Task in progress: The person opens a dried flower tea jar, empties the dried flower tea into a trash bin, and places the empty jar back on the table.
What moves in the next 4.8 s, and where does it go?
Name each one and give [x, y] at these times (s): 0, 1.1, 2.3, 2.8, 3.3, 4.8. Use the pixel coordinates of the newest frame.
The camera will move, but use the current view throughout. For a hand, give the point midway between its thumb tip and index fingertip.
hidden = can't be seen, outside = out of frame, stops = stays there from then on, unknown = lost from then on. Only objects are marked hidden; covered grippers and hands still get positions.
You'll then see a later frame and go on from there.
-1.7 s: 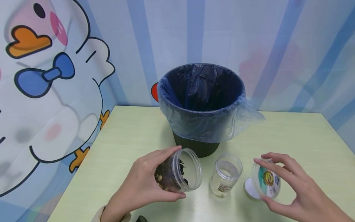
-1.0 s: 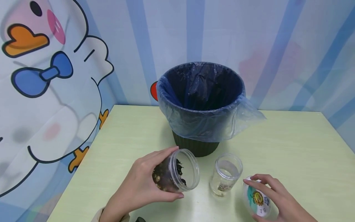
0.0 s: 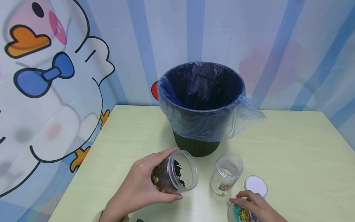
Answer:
wide clear plastic tea jar: [174, 172] [173, 172] [168, 169] [164, 165] [161, 162] [160, 143]
dried flower tea: [166, 175] [165, 175] [160, 172] [156, 169] [154, 166] [152, 148]
left hand: [180, 167] [179, 166] [175, 164] [171, 160] [168, 158] [165, 140]
right hand: [227, 206] [223, 210] [237, 193] [244, 186] [252, 173] [263, 126]

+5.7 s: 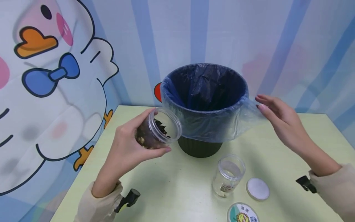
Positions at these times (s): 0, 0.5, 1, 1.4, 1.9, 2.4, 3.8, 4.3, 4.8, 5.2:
wide clear plastic tea jar: [158, 129] [159, 126] [159, 122] [159, 118] [158, 111] [158, 106] [165, 88] [167, 83] [172, 80] [172, 78]
dried flower tea: [150, 133] [152, 131] [151, 127] [151, 123] [150, 116] [149, 111] [156, 95] [158, 89] [164, 86] [164, 84]
left hand: [164, 128] [165, 126] [165, 122] [165, 118] [163, 112] [163, 107] [170, 90] [171, 85] [176, 82] [176, 80]
right hand: [253, 102] [246, 90] [238, 82] [237, 83] [238, 82] stops

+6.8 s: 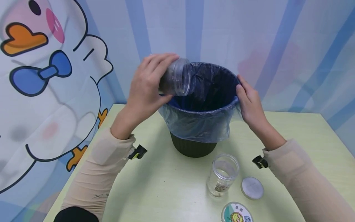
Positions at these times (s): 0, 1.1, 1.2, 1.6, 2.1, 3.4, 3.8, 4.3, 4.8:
dried flower tea: [168, 83] [171, 84] [171, 84] [178, 87] [176, 88] [177, 90] [178, 92] [189, 100] hidden
left hand: [176, 78] [175, 76] [175, 76] [175, 75] [176, 73] [180, 70] stops

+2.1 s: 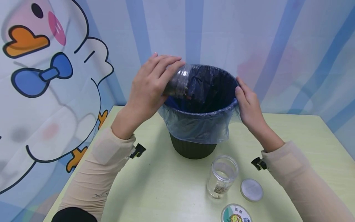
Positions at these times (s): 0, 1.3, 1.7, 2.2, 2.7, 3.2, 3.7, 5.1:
dried flower tea: [176, 89] [176, 92] [177, 94] [189, 102] hidden hidden hidden hidden
left hand: [175, 75] [179, 72] [179, 74] [179, 74] [178, 74] [181, 75] [183, 76] [174, 75]

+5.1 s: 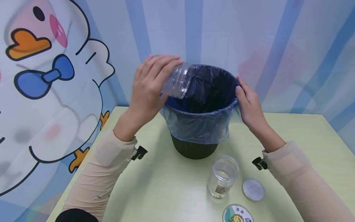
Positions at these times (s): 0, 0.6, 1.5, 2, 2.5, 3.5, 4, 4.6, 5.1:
wide clear plastic tea jar: [174, 78] [173, 78] [166, 76] [154, 79] [134, 89] [140, 120] [146, 132] [152, 146] [164, 158]
left hand: [174, 75] [177, 79] [169, 79] [157, 81] [141, 89] [145, 118] [151, 129] [157, 142] [168, 153]
right hand: [233, 83] [233, 83] [241, 92] [245, 103] [249, 115] [255, 126] [254, 134] [256, 143] [258, 148]

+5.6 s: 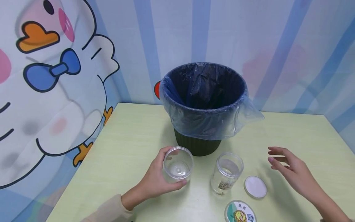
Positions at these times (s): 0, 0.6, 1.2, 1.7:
wide clear plastic tea jar: [178, 165] [188, 179] [191, 185] hidden
left hand: [181, 161] [190, 174] [192, 180] unknown
right hand: [261, 149] [262, 155] [263, 158] unknown

